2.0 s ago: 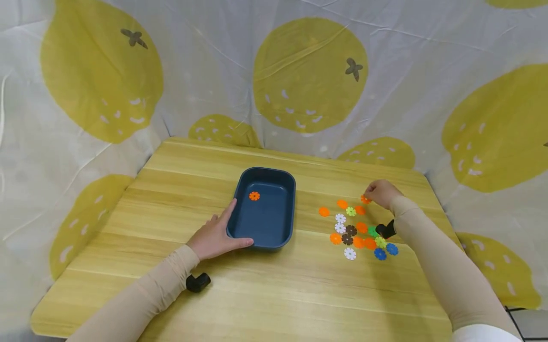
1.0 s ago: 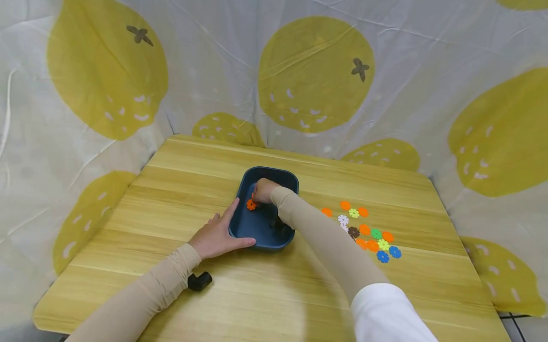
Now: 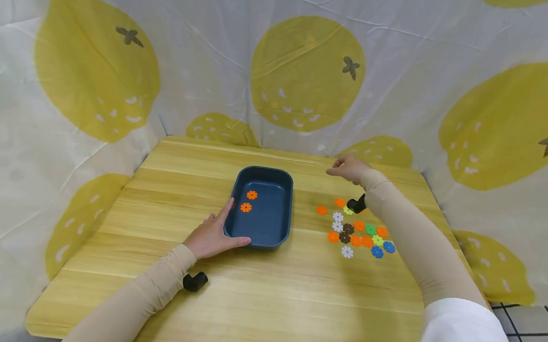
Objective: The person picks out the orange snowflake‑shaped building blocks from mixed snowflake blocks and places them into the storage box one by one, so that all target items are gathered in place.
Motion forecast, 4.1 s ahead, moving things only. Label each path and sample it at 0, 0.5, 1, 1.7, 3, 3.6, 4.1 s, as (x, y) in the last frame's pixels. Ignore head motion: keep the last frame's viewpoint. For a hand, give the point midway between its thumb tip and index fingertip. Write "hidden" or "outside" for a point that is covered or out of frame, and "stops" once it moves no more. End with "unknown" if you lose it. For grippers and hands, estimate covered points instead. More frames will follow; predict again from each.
orange snowflake block: (358, 209) (358, 209) (358, 209) (355, 197) (250, 203) stops
right hand: (324, 171) (354, 204) (352, 211) (351, 196) (245, 191) (315, 176) (374, 223)

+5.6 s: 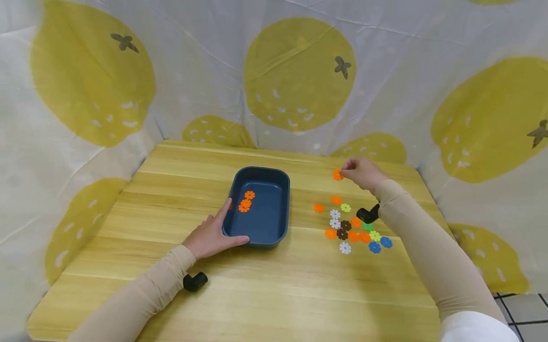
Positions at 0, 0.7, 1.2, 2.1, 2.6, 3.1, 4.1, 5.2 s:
orange snowflake block: (338, 175) (248, 194) (249, 198) (249, 198) (249, 198) (249, 198) (249, 198) hidden
orange snowflake block: (337, 200) (337, 200) (337, 200) (337, 200) (337, 200) (338, 198) (281, 164) (251, 195)
right hand: (336, 174) (249, 191) (247, 190) (337, 184) (333, 200) (334, 201) (279, 163) (261, 178)

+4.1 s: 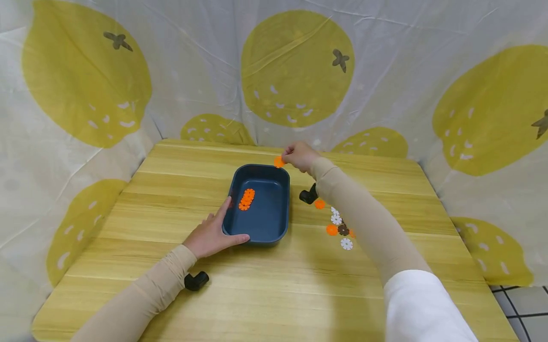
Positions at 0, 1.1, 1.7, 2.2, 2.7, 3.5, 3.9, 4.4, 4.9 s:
orange snowflake block: (279, 161) (249, 193) (249, 193) (249, 193) (249, 193) (249, 193) hidden hidden hidden
orange snowflake block: (319, 204) (319, 204) (319, 204) (319, 203) (322, 203) (268, 168) (247, 195) stops
right hand: (277, 160) (259, 177) (323, 198) (315, 205) (321, 202) (270, 169) (246, 191) (237, 186) (299, 181)

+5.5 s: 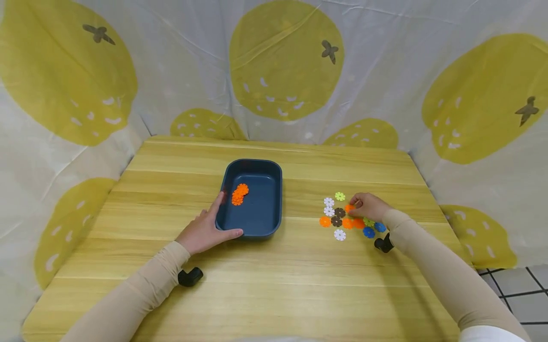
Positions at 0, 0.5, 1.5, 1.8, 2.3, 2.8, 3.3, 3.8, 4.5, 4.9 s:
orange snowflake block: (350, 208) (350, 208) (262, 166) (242, 183) stops
orange snowflake block: (359, 223) (359, 223) (359, 223) (359, 223) (359, 223) (359, 223) (359, 223) (359, 221) (359, 219) (355, 203)
right hand: (344, 210) (347, 208) (259, 161) (239, 177) (236, 178) (287, 172) (346, 213) (354, 225) (355, 223) (353, 201)

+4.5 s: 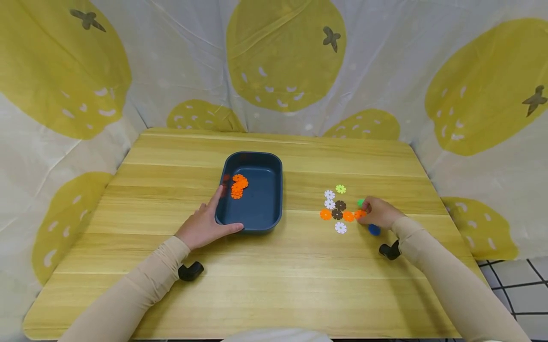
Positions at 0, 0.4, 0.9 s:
orange snowflake block: (360, 214) (357, 198) (291, 152)
right hand: (356, 217) (354, 195) (289, 152)

